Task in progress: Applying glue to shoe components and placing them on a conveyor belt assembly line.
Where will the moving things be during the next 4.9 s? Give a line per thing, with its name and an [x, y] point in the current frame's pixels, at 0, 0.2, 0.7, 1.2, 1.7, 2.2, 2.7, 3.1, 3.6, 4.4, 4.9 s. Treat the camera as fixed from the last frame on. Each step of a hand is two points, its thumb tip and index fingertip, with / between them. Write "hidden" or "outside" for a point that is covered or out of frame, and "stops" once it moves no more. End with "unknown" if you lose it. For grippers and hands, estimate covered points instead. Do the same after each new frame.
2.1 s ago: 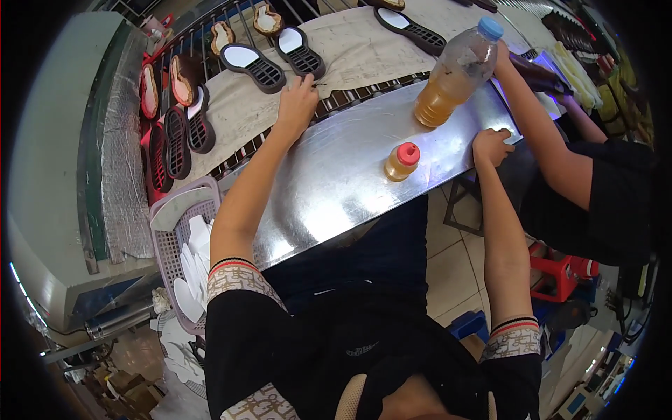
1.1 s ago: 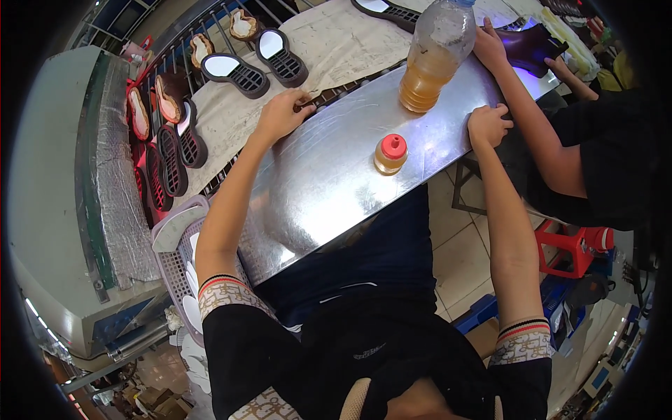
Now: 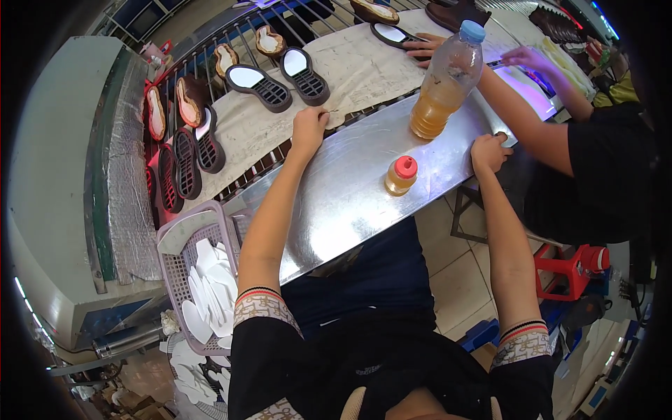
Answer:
black rubber shoe sole: [186, 164] [186, 164] [186, 164] [192, 160] [188, 159] [167, 169] [297, 206] stops
white forefoot pad: [195, 320] [195, 320] [195, 320] [195, 320] [195, 320] [195, 320] [195, 320] [195, 320] [198, 313] [203, 327] [159, 307]
left hand: [326, 116]/[325, 111] [326, 114]/[325, 112] [274, 113]/[269, 106] [192, 161]/[180, 158] [200, 163]/[183, 166] [169, 157]/[179, 160] [141, 297]/[142, 288] [181, 329]/[181, 325] [204, 328]/[188, 313] [210, 319]/[197, 311] [157, 306]/[153, 310]
right hand: [488, 136]/[501, 137] [488, 134]/[501, 135] [494, 136]/[505, 135] [495, 139]/[506, 137] [491, 137]/[502, 135] [493, 132]/[505, 131] [497, 116]/[506, 119] [499, 113]/[508, 114] [498, 123]/[508, 124] stops

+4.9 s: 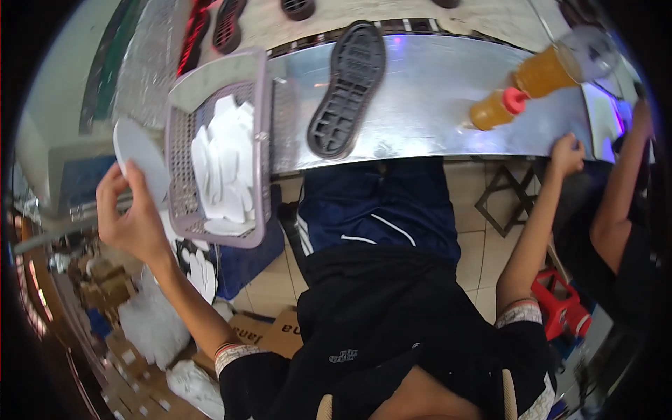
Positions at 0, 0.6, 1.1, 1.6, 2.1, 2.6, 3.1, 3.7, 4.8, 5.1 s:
small red-capped glue bottle: [497, 109] [497, 109] [497, 109] [497, 113] [475, 153] [435, 148] [504, 83] [498, 97] [487, 99] [487, 99]
white forefoot pad: [142, 161] [363, 59] [272, 51] [385, 185] [388, 146] [391, 162] [372, 151] [361, 56] [357, 54] [371, 55]
left hand: [140, 159]/[134, 163] [368, 63]/[361, 30] [260, 34]/[258, 19] [374, 157]/[388, 132] [355, 109]/[401, 91] [367, 120]/[417, 112] [347, 113]/[366, 83] [381, 39]/[356, 20] [377, 94]/[352, 87] [322, 34]/[308, 30]
right hand: [568, 133]/[578, 143] [565, 131]/[575, 141] [495, 127]/[523, 115] [482, 141]/[501, 105] [501, 198]/[481, 123] [461, 175]/[442, 117] [522, 86]/[497, 70] [502, 103]/[480, 81] [453, 124]/[495, 115] [343, 86]/[385, 61]

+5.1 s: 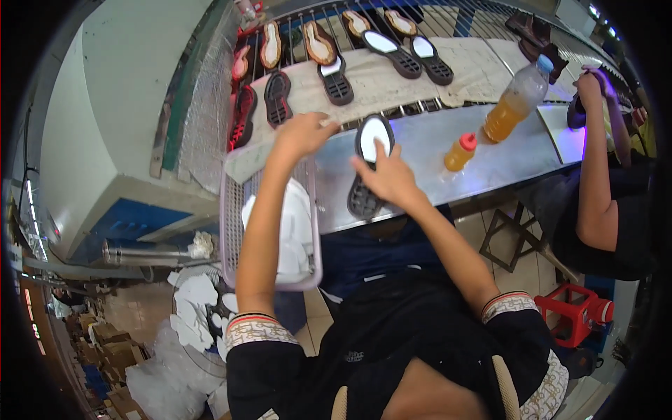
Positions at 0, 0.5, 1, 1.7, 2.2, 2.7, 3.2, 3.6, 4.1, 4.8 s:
small red-capped glue bottle: [460, 153] [460, 153] [460, 153] [460, 153] [460, 153] [460, 153] [460, 153] [460, 153] [460, 153] [444, 148]
black rubber shoe sole: [370, 166] [322, 122] [277, 86] [304, 65] stops
black rubber shoe sole: [277, 99] [274, 105] [247, 95] [386, 163] [396, 169] [396, 169] [396, 169] [391, 175] stops
white forefoot pad: [374, 140] [306, 99] [266, 74] [296, 54] stops
white forefoot pad: hidden hidden hidden hidden hidden [377, 156] [373, 160] [381, 145] [380, 152] [361, 174]
left hand: [338, 126]/[325, 122] [285, 105]/[279, 101] [247, 89]/[249, 88] [264, 169]/[272, 153] [229, 191]/[228, 177] [381, 170]/[370, 167] [374, 171]/[358, 150] [375, 142]/[365, 141] [374, 150]/[363, 148] [343, 162]/[373, 150]
right hand: [357, 165]/[383, 143] [320, 139]/[328, 109] [275, 92]/[280, 82] [391, 155]/[391, 150] [433, 207]/[436, 205] [423, 219]/[426, 224] [419, 191]/[422, 198] [392, 181]/[401, 193] [403, 188]/[404, 193] [446, 161]/[443, 132]

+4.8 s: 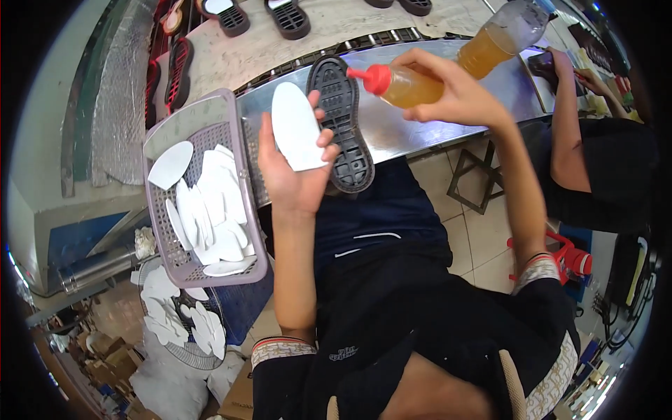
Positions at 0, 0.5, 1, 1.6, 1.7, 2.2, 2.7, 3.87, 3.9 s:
small red-capped glue bottle: [404, 86] [372, 152] [395, 8] [426, 62] [430, 63] [432, 66] [419, 63] stops
black rubber shoe sole: [341, 124] [341, 124] [341, 124] [341, 124] [341, 124] [341, 124] [341, 124] [209, 49] [217, 46]
black rubber shoe sole: [178, 73] [178, 73] [178, 73] [178, 73] [178, 73] [178, 73] [178, 73] [161, 62] [170, 54]
white forefoot pad: [297, 127] [341, 135] [346, 152] [326, 86] [326, 85] [325, 87] [328, 92] [198, 33] [208, 27]
left hand: [273, 116]/[311, 95] [309, 123]/[349, 99] [296, 142]/[324, 109] [337, 84]/[307, 77] [337, 97]/[310, 92] [319, 110]/[319, 84] [278, 61]/[281, 51] [165, 68]/[159, 69] [174, 61]/[168, 61]
right hand: [407, 102]/[402, 66] [414, 133]/[370, 119] [399, 25]/outside [406, 71]/[425, 54] [405, 72]/[424, 55] [400, 71]/[426, 55] [414, 115]/[450, 100] [190, 74]/[199, 60] [196, 70]/[205, 57]

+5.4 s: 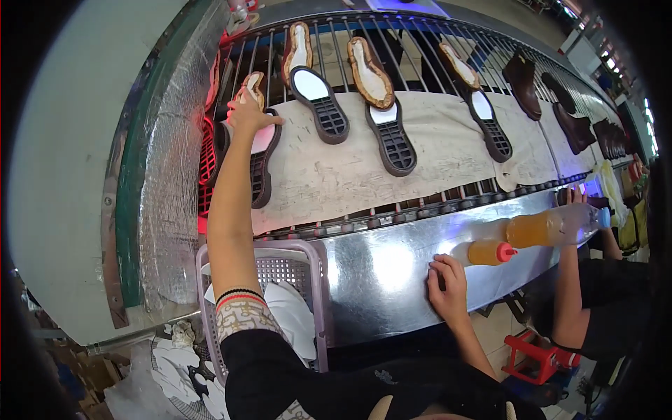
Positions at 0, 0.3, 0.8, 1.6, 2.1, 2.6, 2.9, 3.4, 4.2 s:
black rubber shoe sole: [212, 150] [212, 150] [212, 150] [212, 150] [212, 150] [213, 148] [216, 156] [354, 225] [381, 253]
white forefoot pad: [237, 290] [237, 290] [237, 290] [237, 290] [237, 290] [237, 290] [237, 290] [237, 290] [224, 278]
left hand: [281, 121]/[240, 86] [275, 119]/[242, 83] [284, 134]/[236, 110] [281, 132]/[237, 102] [276, 142]/[246, 102] [235, 138]/[216, 138] [234, 158]/[217, 155] [362, 236]/[345, 217] [216, 275]/[210, 263]
right hand: [434, 275]/[435, 267] [434, 274]/[435, 268] [434, 271]/[434, 266] [427, 270]/[427, 265] [427, 269]/[427, 264] [427, 266]/[427, 261] [425, 264]/[426, 260] [432, 251]/[439, 235] [388, 264]/[411, 244]

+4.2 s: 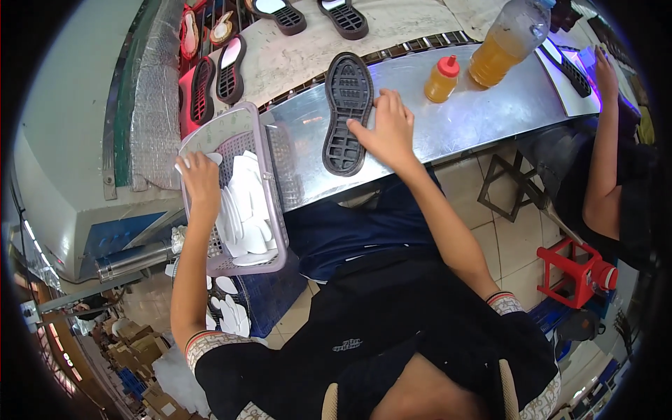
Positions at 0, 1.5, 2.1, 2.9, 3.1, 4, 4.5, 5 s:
small red-capped glue bottle: [442, 81] [407, 130] [400, 44] [443, 79] [443, 80] [382, 116] [362, 116] [369, 136]
black rubber shoe sole: [346, 113] [363, 148] stops
white forefoot pad: [206, 161] [337, 135] [363, 163] [349, 111] [347, 111] [307, 148] [308, 151] [309, 158]
left hand: [206, 169]/[200, 160] [307, 116]/[345, 94] [335, 135]/[379, 116] [347, 93]/[315, 99] [346, 105]/[316, 104] [266, 133]/[314, 90] [273, 137]/[303, 104] [277, 143]/[302, 114]
right hand: [355, 123]/[378, 102] [438, 125]/[399, 98] [442, 50]/[420, 19] [424, 93]/[440, 76] [423, 94]/[441, 76] [398, 132]/[377, 91] [390, 118]/[355, 94] [403, 137]/[359, 112]

